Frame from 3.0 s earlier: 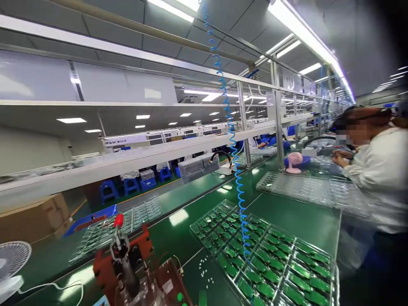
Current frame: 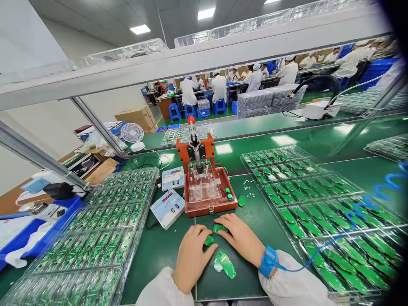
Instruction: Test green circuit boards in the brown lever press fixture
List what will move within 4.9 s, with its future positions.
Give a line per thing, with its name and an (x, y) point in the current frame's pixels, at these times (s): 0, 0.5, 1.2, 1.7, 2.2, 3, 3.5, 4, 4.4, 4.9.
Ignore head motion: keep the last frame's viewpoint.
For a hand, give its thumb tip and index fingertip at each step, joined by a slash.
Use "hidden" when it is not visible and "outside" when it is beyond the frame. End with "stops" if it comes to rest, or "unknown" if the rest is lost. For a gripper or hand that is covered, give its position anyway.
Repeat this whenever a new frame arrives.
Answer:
red-handled press lever: (191, 121) (191, 121) (191, 121) (191, 121) (191, 121) (191, 121) (191, 121) (188, 115) (183, 152) (193, 162)
green oval circuit board: (208, 241) (203, 242) (196, 196) stops
green oval circuit board: (219, 229) (224, 222) (224, 227) (224, 228) (208, 191) (208, 192) (204, 192) stops
left hand: (212, 244)/(212, 238) (198, 248)/(207, 242) (195, 201)/(198, 197) (198, 196)/(199, 195) (197, 198)/(200, 194) (198, 198)/(200, 194) (204, 209)/(208, 208) (219, 226)/(224, 221) (220, 223)/(224, 222) (221, 221)/(226, 221)
right hand: (219, 231)/(213, 223) (224, 224)/(218, 225) (225, 223)/(223, 223) (226, 222)/(223, 224) (211, 183)/(210, 184) (211, 186)/(212, 183) (220, 166)/(221, 167) (182, 98)/(182, 113) (193, 158)/(175, 143) (201, 178)/(188, 168)

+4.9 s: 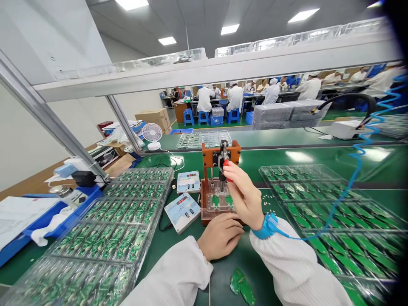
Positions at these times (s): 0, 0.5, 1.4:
left hand: (242, 236)/(247, 237) (235, 228)/(241, 232) (190, 216)/(192, 187)

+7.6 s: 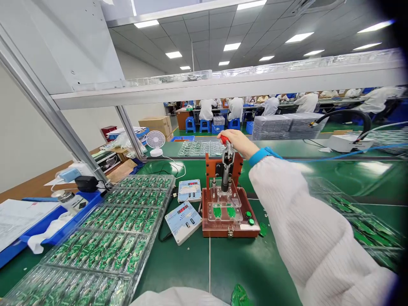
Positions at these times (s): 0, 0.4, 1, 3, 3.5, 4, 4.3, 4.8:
green oval circuit board: (231, 212) (231, 212) (233, 213) (322, 180) hidden hidden hidden hidden
green oval circuit board: (241, 297) (241, 297) (241, 297) (241, 297) (241, 297) (241, 297) outside outside
right hand: (221, 130)/(219, 138) (243, 148)/(239, 148) (234, 209)/(232, 203) (317, 173)/(321, 172) (324, 169)/(330, 179) outside outside/(245, 304) outside

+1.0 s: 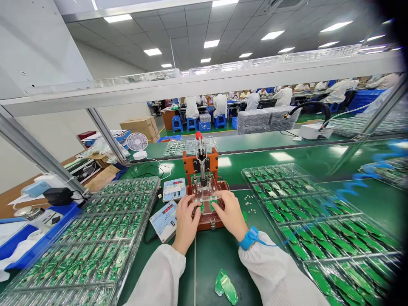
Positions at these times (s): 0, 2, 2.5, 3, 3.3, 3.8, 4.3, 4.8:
green oval circuit board: (213, 206) (292, 166) hidden hidden hidden hidden hidden hidden
green oval circuit board: (219, 285) (219, 285) (219, 285) (219, 285) (219, 285) (220, 288) (203, 228) (201, 206)
green oval circuit board: (229, 290) (229, 290) (229, 290) (229, 290) (230, 291) (231, 293) (231, 238) (230, 237)
right hand: (215, 202)/(212, 197) (288, 161)/(292, 159) (291, 156)/(297, 165) outside outside/(226, 287) outside/(226, 290) (231, 246)/(230, 236) (232, 247)/(230, 240)

